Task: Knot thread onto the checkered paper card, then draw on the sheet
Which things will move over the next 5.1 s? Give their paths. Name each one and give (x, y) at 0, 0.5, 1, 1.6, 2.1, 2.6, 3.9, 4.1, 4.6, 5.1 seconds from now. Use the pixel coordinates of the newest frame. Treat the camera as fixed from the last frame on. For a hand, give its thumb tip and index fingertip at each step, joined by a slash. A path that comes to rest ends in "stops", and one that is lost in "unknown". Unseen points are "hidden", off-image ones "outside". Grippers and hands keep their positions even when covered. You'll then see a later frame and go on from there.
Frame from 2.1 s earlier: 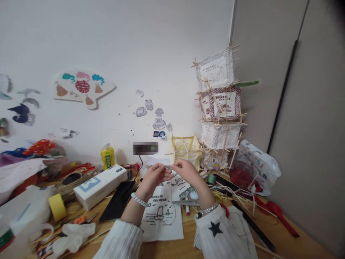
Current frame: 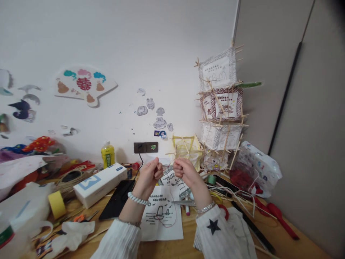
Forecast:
thin red thread: (167, 165) (170, 158) (175, 161) (176, 165) (180, 172) (166, 188) (163, 187) (164, 188) (168, 180) (162, 184)
left hand: (162, 157)/(160, 168) (141, 156)/(144, 161) unknown
right hand: (174, 160)/(180, 165) (203, 151)/(203, 153) (243, 154)/(242, 160) (201, 154)/(199, 164) (182, 156)/(179, 157) (173, 165)/(171, 163) (165, 183)/(165, 175) (163, 182)/(161, 175) (173, 167)/(175, 175) (166, 163)/(163, 170)

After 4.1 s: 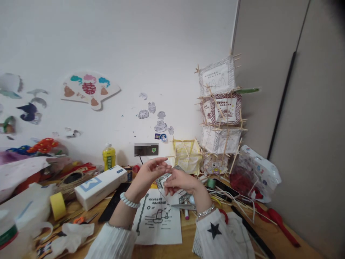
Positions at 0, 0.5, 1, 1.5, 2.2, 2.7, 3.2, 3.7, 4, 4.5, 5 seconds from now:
thin red thread: (164, 191) (168, 183) (162, 186) (165, 178) (175, 174) (171, 180) (170, 172) (169, 164) (171, 168) (169, 173) (172, 179)
left hand: (167, 168)/(166, 160) (162, 171)/(164, 167) (165, 166)/(168, 164) (157, 156)/(160, 150) (164, 168)/(163, 174) (161, 181)/(157, 182) (169, 172)/(168, 181) (160, 166)/(167, 168) (160, 169)/(166, 174) (161, 166)/(167, 171) (154, 164)/(167, 170)
right hand: (162, 185)/(160, 178) (173, 170)/(174, 177) (166, 166)/(163, 172) (174, 159)/(175, 161) (186, 160)/(185, 161) (179, 176)/(178, 178) (175, 166)/(174, 167) (182, 158)/(181, 159) (183, 157)/(183, 159) (181, 158)/(181, 160) (180, 174)/(179, 176)

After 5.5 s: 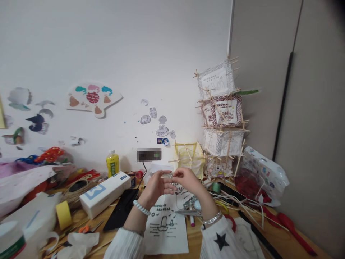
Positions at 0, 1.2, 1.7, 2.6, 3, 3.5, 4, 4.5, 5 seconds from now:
thin red thread: (171, 180) (171, 178) (170, 177) (171, 176) (169, 177) (167, 175) (165, 181) (169, 175) (165, 175)
left hand: (165, 171)/(171, 172) (172, 174)/(171, 179) (168, 171)/(167, 175) (169, 171)/(167, 175) (163, 170)/(162, 173) (162, 168)/(160, 175) (164, 169)/(153, 180) (162, 168)/(151, 178) (157, 166)/(145, 177)
right hand: (173, 179)/(172, 179) (173, 180)/(174, 179) (173, 179)/(174, 179) (174, 179)/(173, 178) (174, 180)/(173, 180) (173, 178)/(173, 180) (167, 183)/(169, 188) (177, 176)/(179, 181) (174, 179)/(175, 183)

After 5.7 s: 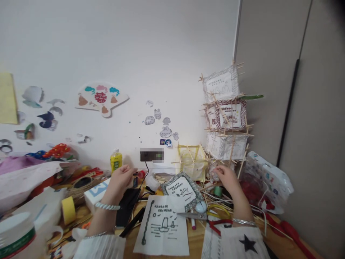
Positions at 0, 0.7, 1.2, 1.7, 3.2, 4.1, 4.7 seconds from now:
thin red thread: (174, 171) (177, 178) (177, 171) (179, 184) (175, 180) (169, 176) (169, 184)
left hand: (139, 168)/(127, 175) (122, 181)/(121, 180) (155, 174)/(156, 169) (184, 179)/(184, 191) (169, 167)/(175, 173) (152, 161)/(156, 165) (159, 163)/(162, 169)
right hand: (215, 169)/(213, 171) (235, 175)/(234, 186) (209, 166)/(202, 164) (177, 174)/(169, 174) (175, 171)/(172, 177) (191, 162)/(191, 165) (176, 205)/(175, 199)

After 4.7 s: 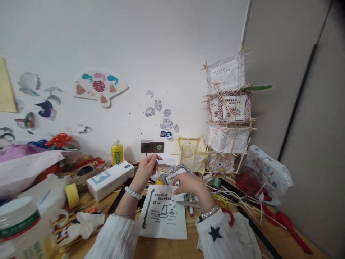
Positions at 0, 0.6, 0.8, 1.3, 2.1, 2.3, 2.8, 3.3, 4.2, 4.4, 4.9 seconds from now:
thin red thread: (168, 175) (171, 172) (172, 168) (176, 168) (172, 168) (172, 168) (170, 168) (167, 172) (164, 178) (162, 178) (172, 171)
left hand: (159, 154)/(161, 160) (169, 177)/(163, 182) (168, 170)/(165, 179) (169, 168)/(170, 174) (170, 164)/(173, 169) (169, 164)/(173, 168) (165, 161)/(168, 166) (160, 161)/(165, 164) (158, 161)/(160, 165) (158, 161)/(159, 167) (171, 173)/(172, 168)
right hand: (175, 194)/(174, 188) (182, 160)/(176, 165) (185, 158)/(179, 162) unknown

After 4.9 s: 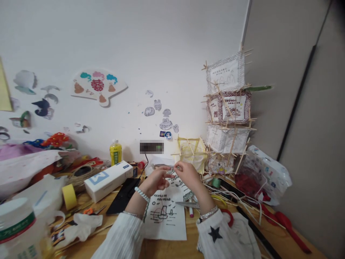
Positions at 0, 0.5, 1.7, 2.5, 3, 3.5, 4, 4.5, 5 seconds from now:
thin red thread: (171, 171) (173, 168) (172, 165) (174, 166) (173, 167) (173, 167) (174, 168) (177, 167) (177, 164)
left hand: (170, 173)/(171, 168) (176, 168)/(174, 174) (175, 171)/(174, 168) (174, 164)/(174, 169) (175, 165)/(174, 171) (173, 165)/(171, 172) (174, 164)/(174, 167) (179, 168)/(177, 170) (178, 162)/(177, 167)

